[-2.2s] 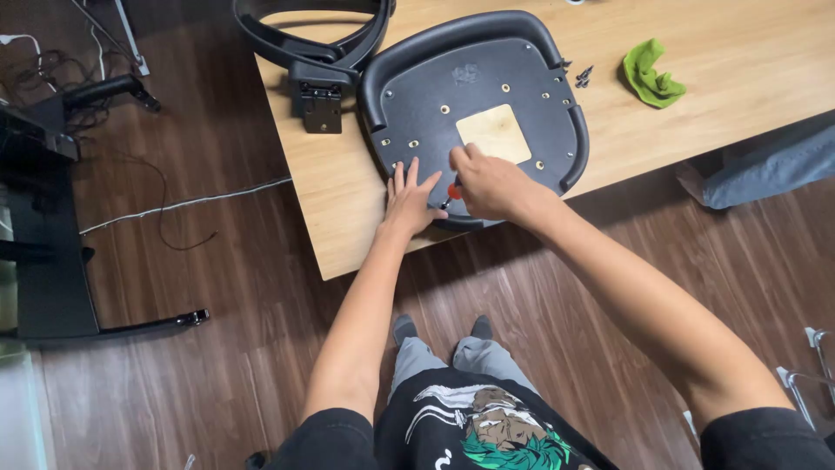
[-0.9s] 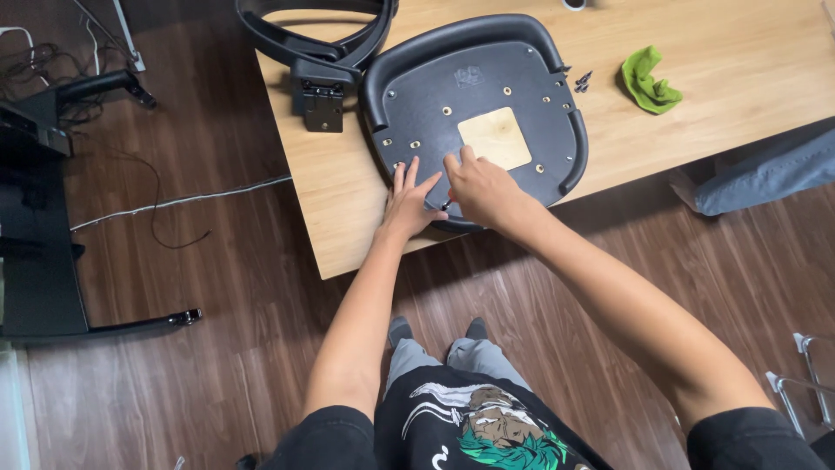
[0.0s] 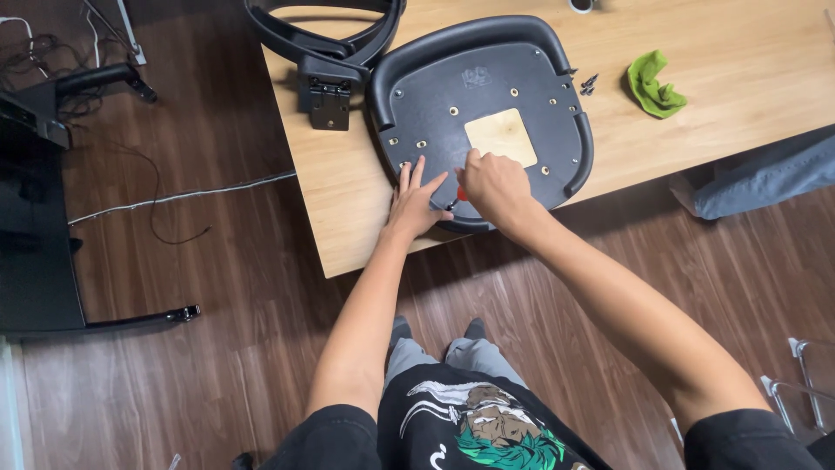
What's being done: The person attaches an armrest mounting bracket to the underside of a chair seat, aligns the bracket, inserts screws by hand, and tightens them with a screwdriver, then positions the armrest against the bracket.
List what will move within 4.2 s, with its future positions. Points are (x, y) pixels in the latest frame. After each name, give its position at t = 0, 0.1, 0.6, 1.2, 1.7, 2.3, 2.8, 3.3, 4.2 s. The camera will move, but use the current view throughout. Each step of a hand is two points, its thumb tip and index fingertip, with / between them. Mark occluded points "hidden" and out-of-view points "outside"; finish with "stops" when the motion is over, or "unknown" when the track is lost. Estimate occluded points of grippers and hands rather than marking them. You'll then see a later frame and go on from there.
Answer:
right hand: (457, 171)/(479, 171) (463, 186)/(484, 168) (457, 177)/(479, 176) (458, 174)/(471, 174) (478, 195)/(481, 174) (475, 184)/(477, 172) (475, 203)/(476, 169) (472, 195)/(464, 177) (460, 181)/(476, 175)

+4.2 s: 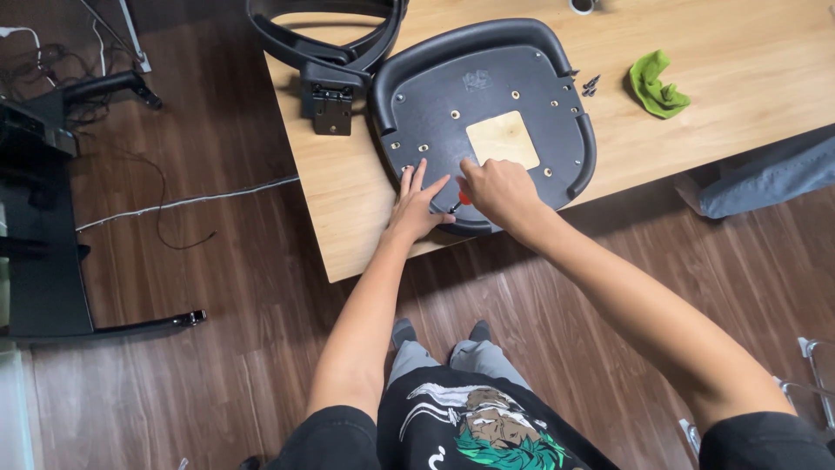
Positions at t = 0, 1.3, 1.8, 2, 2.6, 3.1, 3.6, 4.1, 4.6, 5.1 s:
right hand: (460, 182)/(476, 176) (459, 198)/(478, 188) (456, 200)/(463, 182) (450, 182)/(475, 180) (452, 185)/(475, 179) (453, 198)/(466, 180) (455, 201)/(468, 184) (457, 200)/(477, 185) (455, 205)/(472, 195) (465, 211)/(475, 203)

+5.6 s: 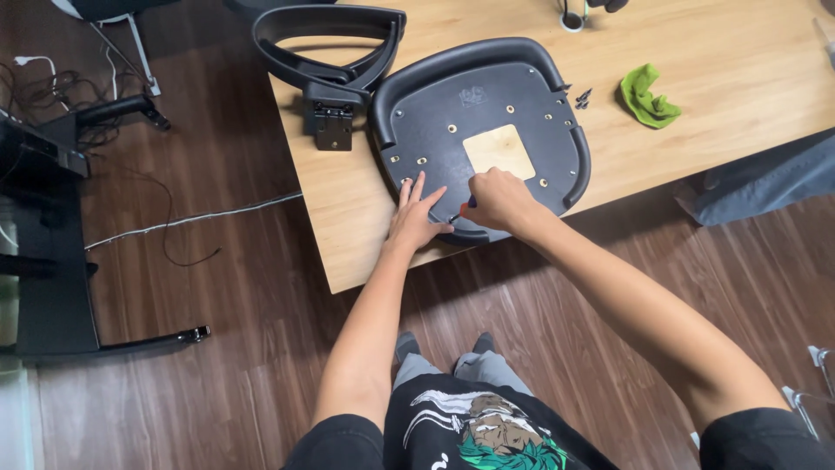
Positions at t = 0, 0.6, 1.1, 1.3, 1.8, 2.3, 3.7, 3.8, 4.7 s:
orange and blue screwdriver: (466, 208) (497, 176) (552, 145) (574, 132) (572, 145) (580, 152) stops
black loop armrest with mounting bracket: (331, 77) (331, 77) (331, 77) (331, 77) (331, 77) (331, 77) (329, 110) (327, 108) (315, 108)
small dark screw: (450, 222) (511, 156) (560, 103) (560, 103) (560, 103) (560, 103) hidden hidden hidden
left hand: (451, 235)/(445, 188) (474, 197)/(469, 182) (527, 171)/(521, 155) (544, 165)/(544, 150) (537, 152)/(539, 153) (531, 152)/(534, 152) (313, 140)/(309, 152) (312, 139)/(315, 152) (323, 157)/(353, 151)
right hand: (464, 212)/(482, 202) (506, 190)/(506, 171) (544, 162)/(547, 154) (564, 147)/(569, 144) (564, 160)/(571, 158) (561, 137)/(566, 138) (364, 149)/(356, 129) (366, 146)/(358, 131) (348, 108)/(348, 89)

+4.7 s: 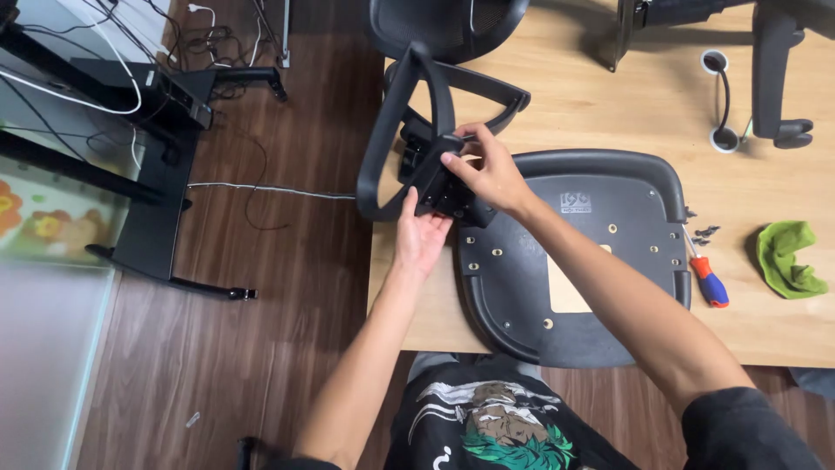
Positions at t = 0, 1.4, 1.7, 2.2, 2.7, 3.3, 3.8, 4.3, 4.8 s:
black chair seat: (574, 256) (564, 251) (562, 246) (563, 246) (558, 235) (559, 240) (559, 240) (557, 239) (559, 231)
black loop armrest with mounting bracket: (415, 150) (401, 233) (392, 231) (391, 231) (407, 229) (423, 233) (423, 234) (422, 235) (423, 228)
left hand: (410, 188)/(441, 187) (407, 212)/(417, 223) (396, 221)/(410, 230) (396, 220)/(411, 227) (425, 223)/(431, 217) (461, 245)/(461, 231) (459, 250)/(456, 236) (459, 248)/(456, 233) (454, 236)/(450, 224)
right hand: (446, 159)/(455, 138) (489, 180)/(490, 150) (492, 180)/(497, 147) (499, 175)/(506, 150) (510, 152)/(516, 120) (520, 152)/(523, 114) (519, 154)/(522, 114) (512, 153)/(518, 112) (606, 123)/(612, 106)

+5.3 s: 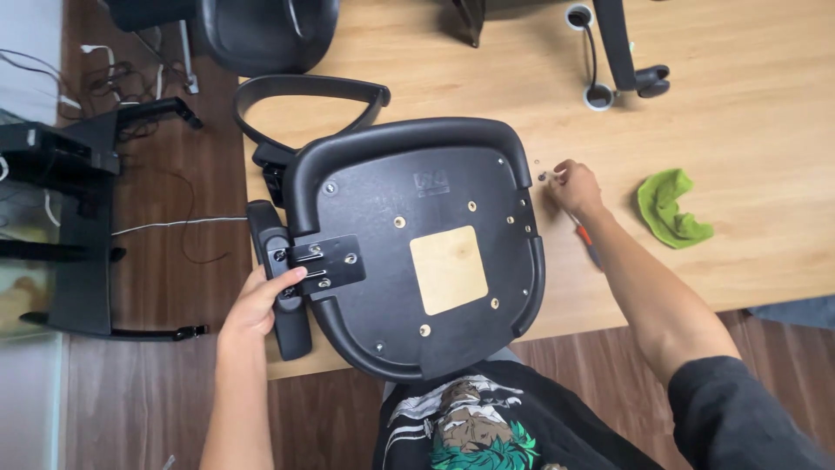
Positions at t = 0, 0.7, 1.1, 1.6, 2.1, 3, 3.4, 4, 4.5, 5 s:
small dark screw: hidden hidden (405, 174) (318, 250) stops
left hand: (301, 272)/(302, 258) (316, 269)/(319, 256) stops
right hand: (552, 181)/(558, 171) (544, 155)/(546, 150) (407, 173)/(417, 167) (328, 252)/(320, 243) (315, 257)/(314, 251) (320, 262)/(325, 252) (332, 261)/(315, 251) (319, 263)/(315, 254) stops

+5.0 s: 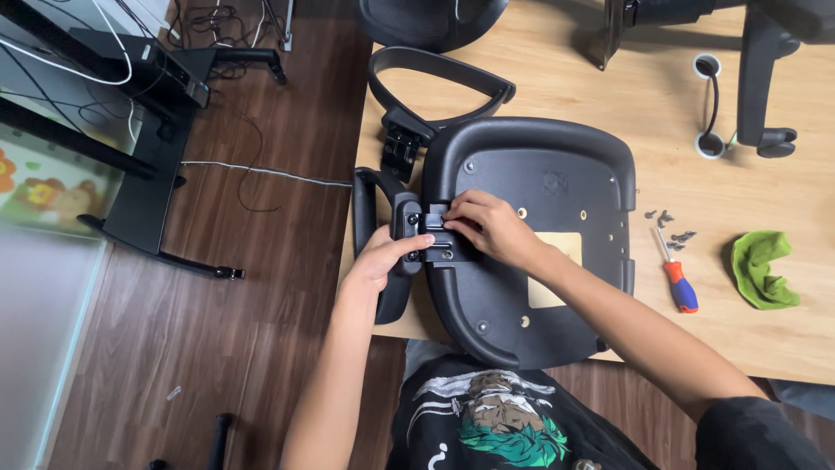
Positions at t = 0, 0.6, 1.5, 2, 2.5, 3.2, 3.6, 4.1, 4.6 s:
small dark screw: hidden hidden hidden hidden (656, 220) (571, 185) (490, 234) (455, 254) (450, 255)
right hand: (449, 228)/(447, 220) (452, 225)/(454, 218) (470, 202)/(471, 201) (640, 192)/(642, 189) (648, 221)/(658, 213) (580, 185)/(580, 176) (498, 241)/(494, 229) (460, 264)/(458, 249) (452, 264)/(454, 251)

